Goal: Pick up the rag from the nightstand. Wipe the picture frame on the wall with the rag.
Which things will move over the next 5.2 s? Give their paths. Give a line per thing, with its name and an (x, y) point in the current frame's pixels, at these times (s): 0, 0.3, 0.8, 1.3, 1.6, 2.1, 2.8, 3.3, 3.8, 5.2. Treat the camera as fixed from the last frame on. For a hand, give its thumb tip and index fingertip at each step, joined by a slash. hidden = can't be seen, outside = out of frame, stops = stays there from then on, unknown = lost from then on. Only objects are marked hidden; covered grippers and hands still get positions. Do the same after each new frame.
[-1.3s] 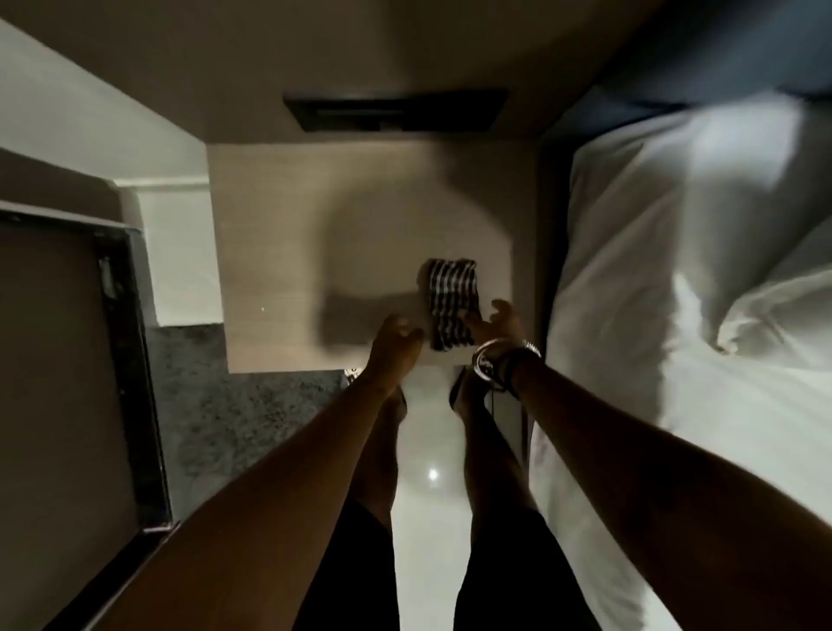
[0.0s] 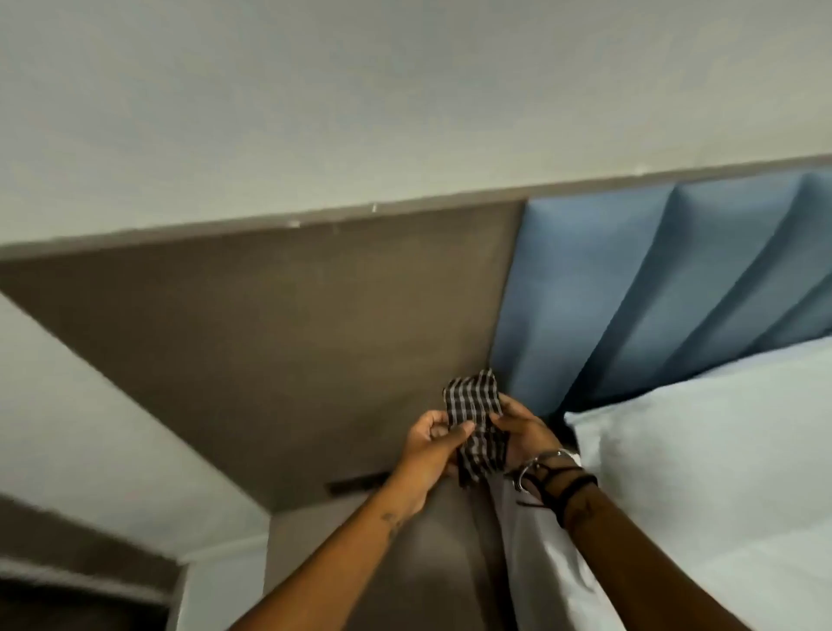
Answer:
black and white checkered rag: (474, 423) (606, 319) outside hidden hidden hidden hidden outside outside hidden
left hand: (471, 432)/(464, 431) (563, 306)/(556, 297) outside unknown
right hand: (491, 426)/(481, 403) (649, 287)/(602, 280) outside unknown

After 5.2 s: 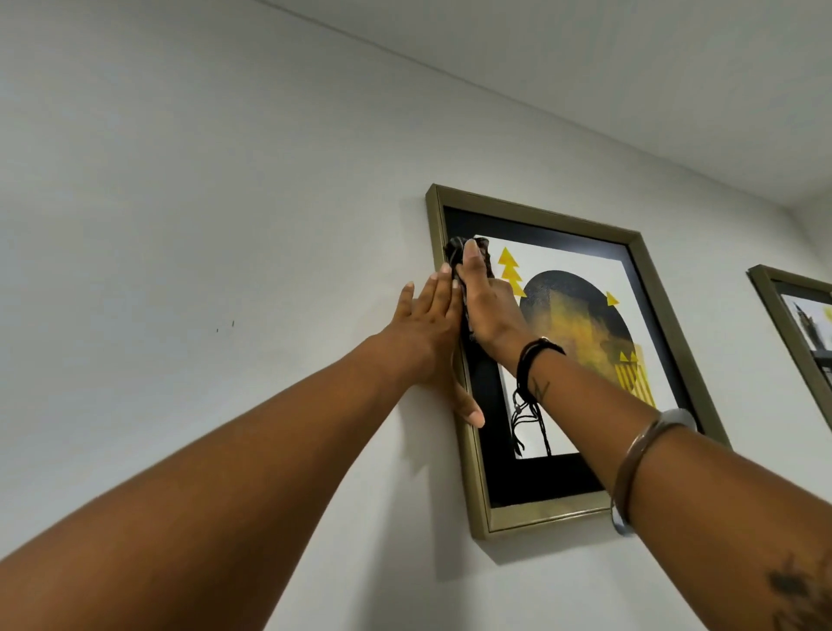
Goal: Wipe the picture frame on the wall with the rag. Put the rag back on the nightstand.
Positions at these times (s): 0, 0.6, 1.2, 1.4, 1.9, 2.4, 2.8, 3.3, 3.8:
black and white checkered rag: (468, 255) (492, 376) (475, 272) (488, 350) (545, 471) (665, 454) (629, 513) hidden hidden
left hand: (480, 420)/(463, 277) (479, 416)/(458, 276) (479, 417)/(461, 275) (480, 416)/(456, 276) (478, 420)/(453, 280) (486, 421)/(459, 280) (492, 418)/(449, 285) unknown
right hand: (464, 242)/(435, 291) (501, 426)/(475, 405) (471, 280)/(446, 307) (496, 380)/(471, 383) (588, 520)/(556, 495) (658, 488)/(649, 467) (631, 489)/(619, 484) outside unknown

